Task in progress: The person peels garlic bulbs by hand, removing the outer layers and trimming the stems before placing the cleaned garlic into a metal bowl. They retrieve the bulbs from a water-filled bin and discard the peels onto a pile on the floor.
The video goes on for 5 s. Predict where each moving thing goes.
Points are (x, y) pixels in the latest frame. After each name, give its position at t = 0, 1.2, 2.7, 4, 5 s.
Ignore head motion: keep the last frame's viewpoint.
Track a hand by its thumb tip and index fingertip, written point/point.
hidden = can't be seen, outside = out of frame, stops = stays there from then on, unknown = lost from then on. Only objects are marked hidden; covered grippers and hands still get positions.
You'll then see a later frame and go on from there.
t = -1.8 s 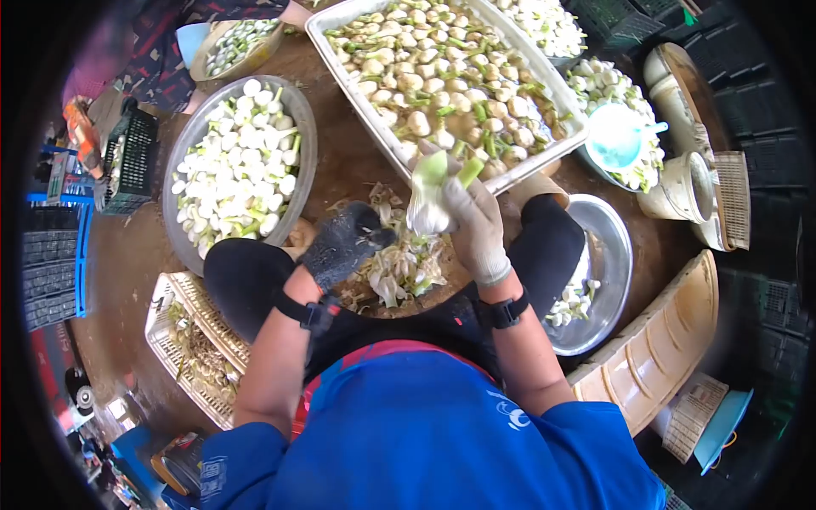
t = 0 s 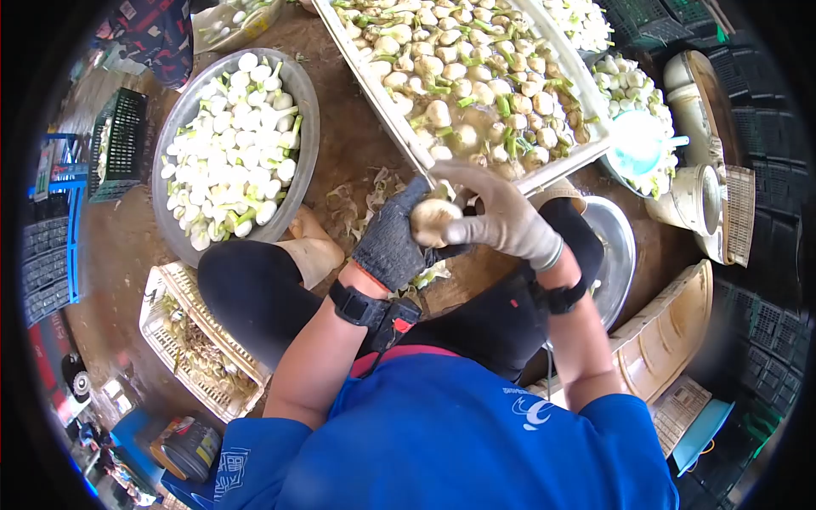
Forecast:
large garlic bulb with short green stem: (435, 222) (384, 291) (372, 250) (390, 286) (400, 240)
left hand: (467, 241)/(449, 191) (398, 310)/(392, 251) (369, 258)/(359, 230) (405, 286)/(408, 273) (335, 195)/(361, 187)
right hand: (445, 237)/(440, 176) (449, 233)/(448, 232) (472, 176)/(474, 175) (413, 258)/(401, 252) (435, 255)/(432, 243)

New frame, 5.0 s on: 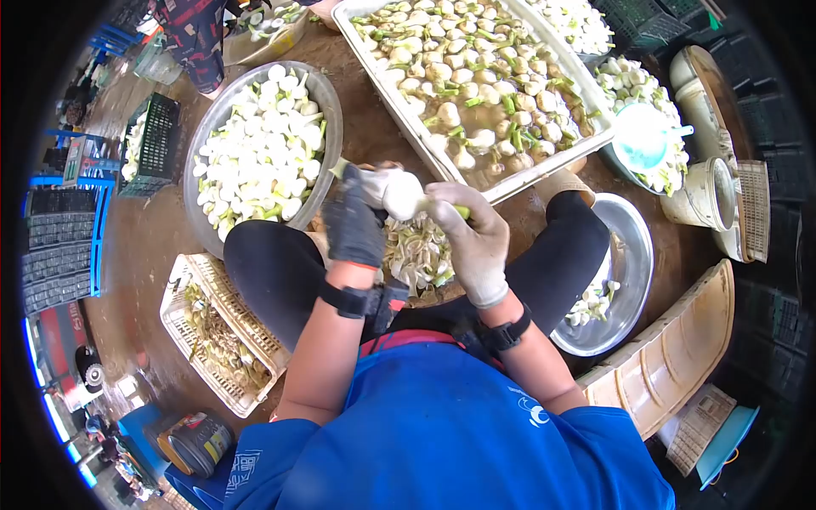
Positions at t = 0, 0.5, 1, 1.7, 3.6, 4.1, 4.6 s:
large garlic bulb with short green stem: (404, 195) (442, 205) hidden hidden hidden hidden hidden
round garlic bulb: hidden hidden hidden (409, 203) (473, 221) (436, 206) hidden
left hand: (351, 166)/(374, 161) (418, 238)/(413, 190) (308, 183)/(305, 166) (401, 188)/(422, 188) (382, 201)/(388, 181) (461, 225)/(442, 165) (331, 177)/(320, 184)
right hand: (435, 208)/(433, 199) (473, 203)/(470, 198) (473, 144)/(472, 133) (447, 193)/(445, 179) (448, 212)/(445, 208) (440, 178)/(441, 172) (448, 109)/(466, 117)

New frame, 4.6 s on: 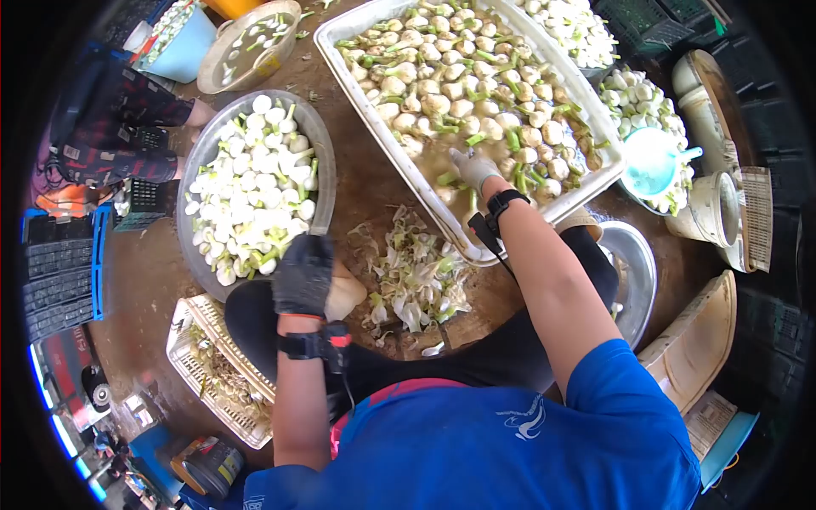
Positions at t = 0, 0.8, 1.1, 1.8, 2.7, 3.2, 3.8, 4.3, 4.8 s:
large garlic bulb with green stem: hidden (406, 296) (401, 315) (406, 372) (450, 309) (313, 242) hidden hidden hidden
garlic bulb with green stem: hidden hidden hidden hidden hidden hidden (441, 219) (411, 296) (400, 339)
left hand: (326, 245)/(315, 251) (379, 260)/(421, 257) (380, 286)/(399, 276) (408, 360)/(426, 338) (383, 275)/(377, 246) (319, 251)/(320, 235) (409, 233)/(444, 242) (404, 276)/(421, 264) (384, 316)/(417, 311)
right hand: (447, 150)/(466, 155) (432, 298)/(432, 286) (427, 307)/(430, 301) (421, 333)/(408, 323) (491, 328)/(489, 289) (463, 218)/(461, 209) (456, 225)/(448, 207) (434, 304)/(433, 294) (479, 233)/(479, 237)

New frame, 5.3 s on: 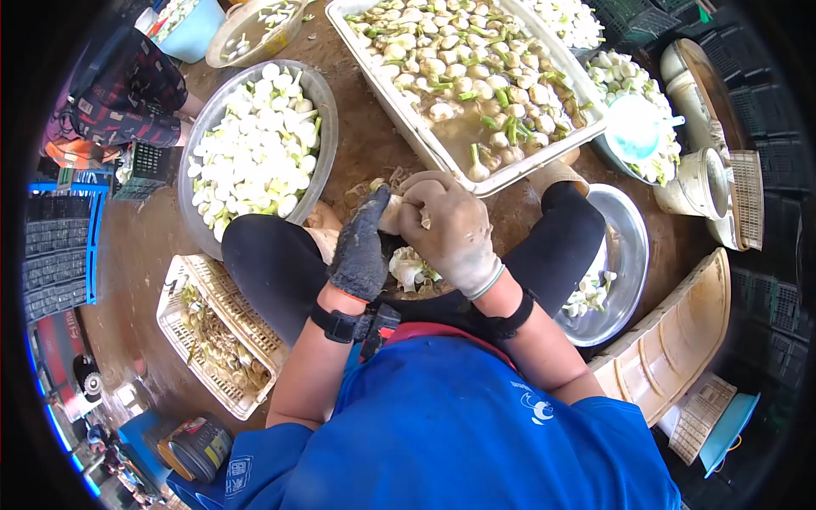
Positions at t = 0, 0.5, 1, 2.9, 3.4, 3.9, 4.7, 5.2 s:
garlic bulb with green stem: (391, 213) (384, 207) (399, 230) (482, 190) (648, 241) hidden hidden hidden
garlic bulb with long green stem: (478, 170) (478, 170) (478, 170) hidden hidden (497, 151) (409, 217) (399, 234)
left hand: (387, 210)/(395, 193) (406, 230)/(381, 196) (391, 216)/(404, 195) (352, 167)/(365, 148) (484, 143)/(488, 145) (495, 156)/(495, 144) (415, 204)/(422, 186) (384, 197)/(421, 222)
right hand: (412, 204)/(416, 203) (411, 210)/(412, 200) (490, 107)/(489, 109) (497, 166)/(463, 155) (647, 225)/(641, 221) (629, 224)/(627, 220) (468, 170)/(472, 168) (422, 200)/(416, 191)

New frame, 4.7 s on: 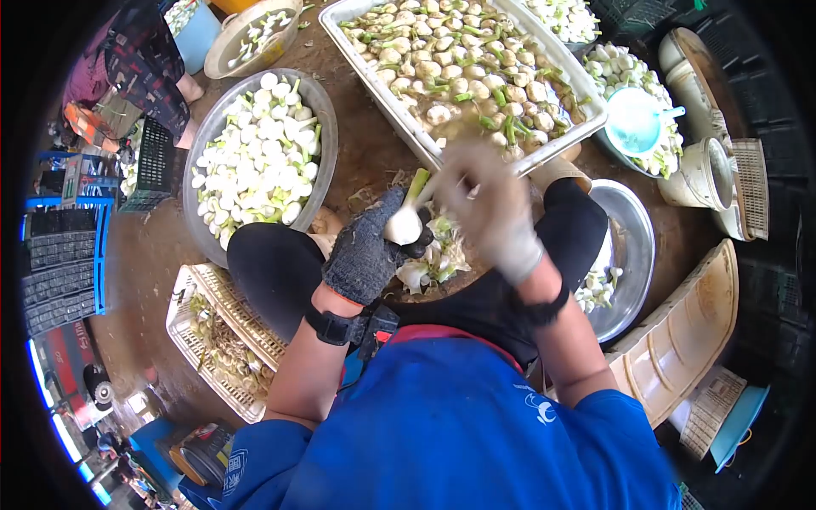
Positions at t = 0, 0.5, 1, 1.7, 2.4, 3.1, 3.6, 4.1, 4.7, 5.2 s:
garlic bulb with long green stem: (404, 223) (394, 241) (410, 239) (427, 249) (441, 201) (404, 205) (632, 244) hidden hidden hidden
small garlic bulb with thin stem: hidden hidden hidden hidden hidden hidden hidden (473, 157) (394, 205) (385, 220)
left hand: (410, 210)/(417, 191) (379, 205)/(417, 227) (405, 220)/(410, 212) (395, 220)/(400, 212) (415, 244)/(403, 208) (394, 207)/(409, 198) (487, 164)/(488, 164) (476, 175)/(478, 154) (405, 218)/(401, 195) (373, 199)/(398, 202)
right hand: (462, 173)/(465, 171) (416, 206)/(411, 197) (433, 214)/(425, 206) (430, 257)/(414, 239) (465, 206)/(469, 196) (425, 231)/(427, 176) (645, 230)/(644, 224) (518, 178)/(521, 168) (419, 209)/(421, 197) (405, 193)/(408, 176)

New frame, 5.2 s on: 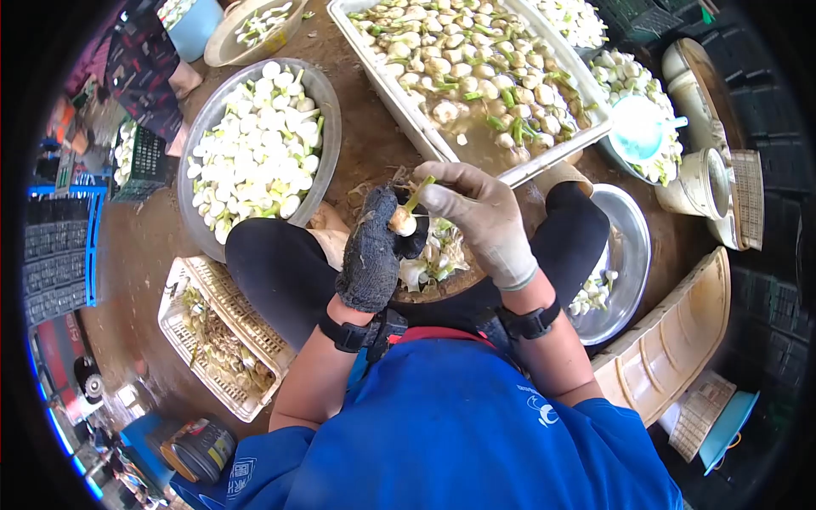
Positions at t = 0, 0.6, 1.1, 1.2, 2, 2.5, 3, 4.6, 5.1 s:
small garlic bulb with thin stem: (403, 221) (413, 210) (417, 185) (502, 210) (444, 219) (511, 196) (485, 206) hidden hidden
left hand: (391, 198)/(415, 202) (423, 203)/(420, 183) (382, 171)/(384, 172) (349, 168)/(351, 168) (434, 195)/(426, 185) (405, 192)/(402, 179) (461, 216)/(460, 207) (313, 463)/(316, 464) (194, 317)/(192, 303)
right hand: (427, 194)/(427, 175) (438, 197)/(432, 194) (472, 179)/(459, 165) (506, 191)/(494, 177) (481, 215)/(451, 178) (503, 222)/(499, 168) (476, 231)/(485, 184) (512, 138)/(515, 137) (500, 123)/(496, 124)

